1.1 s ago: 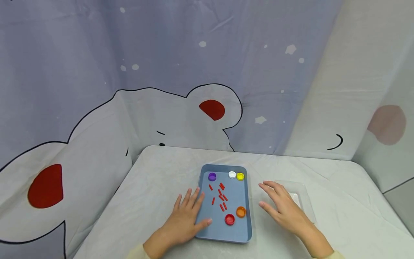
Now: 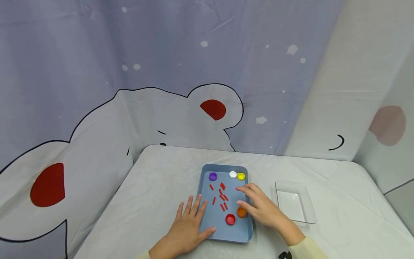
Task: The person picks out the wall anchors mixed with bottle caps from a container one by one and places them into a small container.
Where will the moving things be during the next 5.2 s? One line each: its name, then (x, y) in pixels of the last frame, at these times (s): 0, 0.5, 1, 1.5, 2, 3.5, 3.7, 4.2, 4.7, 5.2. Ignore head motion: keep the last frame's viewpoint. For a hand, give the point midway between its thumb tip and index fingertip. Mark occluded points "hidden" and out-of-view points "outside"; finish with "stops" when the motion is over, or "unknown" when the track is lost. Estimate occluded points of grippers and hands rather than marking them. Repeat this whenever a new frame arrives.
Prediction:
red wall anchor: (226, 206) (226, 206) (226, 206) (226, 206) (226, 206) (226, 206) (227, 206) (228, 201) (236, 197) (250, 193)
right hand: (234, 194) (227, 198) (223, 203) (223, 204) (222, 205) (223, 205) (223, 205) (225, 202) (233, 197) (247, 193)

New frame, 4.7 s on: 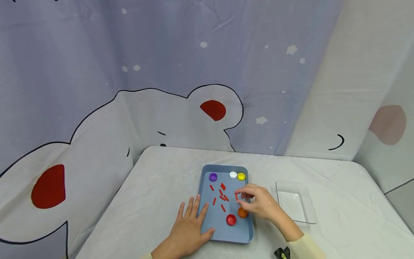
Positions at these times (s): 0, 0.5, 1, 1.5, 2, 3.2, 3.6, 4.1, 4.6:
red wall anchor: (237, 197) (250, 193) (269, 189) (283, 188) (286, 187) hidden (279, 196) stops
right hand: (233, 197) (247, 193) (265, 188) (280, 188) (283, 187) (249, 191) (238, 193) (229, 195) (223, 200)

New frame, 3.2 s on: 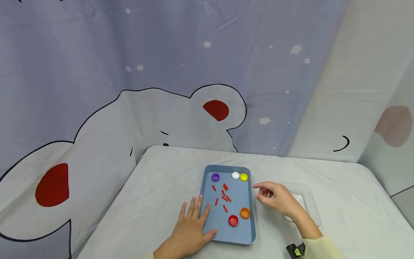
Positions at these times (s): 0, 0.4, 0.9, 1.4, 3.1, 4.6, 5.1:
red wall anchor: (225, 209) (225, 209) (225, 209) (225, 209) (225, 209) (236, 201) (252, 198)
right hand: (252, 191) (240, 193) (232, 196) (226, 201) (222, 209) (233, 201) (248, 198)

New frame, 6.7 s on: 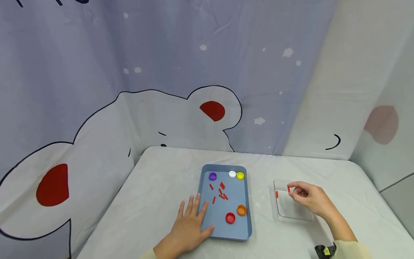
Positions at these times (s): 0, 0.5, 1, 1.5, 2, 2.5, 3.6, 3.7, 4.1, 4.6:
red wall anchor: (289, 189) (290, 189) (290, 190) (289, 200) stops
right hand: (286, 189) (287, 189) (286, 189) (285, 189) (269, 189) (253, 190) (225, 192) (223, 192) (216, 195) (213, 200)

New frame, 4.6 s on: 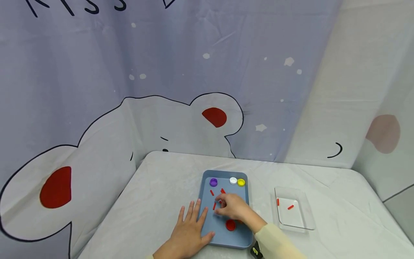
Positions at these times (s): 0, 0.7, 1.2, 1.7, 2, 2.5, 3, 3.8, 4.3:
red wall anchor: (214, 206) (214, 206) (214, 207) (213, 207) (214, 206) (221, 202) (236, 201) (268, 196) (285, 200)
right hand: (213, 206) (212, 206) (211, 207) (212, 207) (213, 207) (220, 202) (234, 201) (266, 196) (285, 201)

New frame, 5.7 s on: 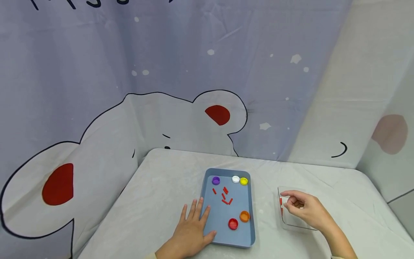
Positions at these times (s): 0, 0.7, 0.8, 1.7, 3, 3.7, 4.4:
right hand: (280, 200) (253, 194) (250, 194) (233, 196) (228, 202) (227, 202) (228, 199)

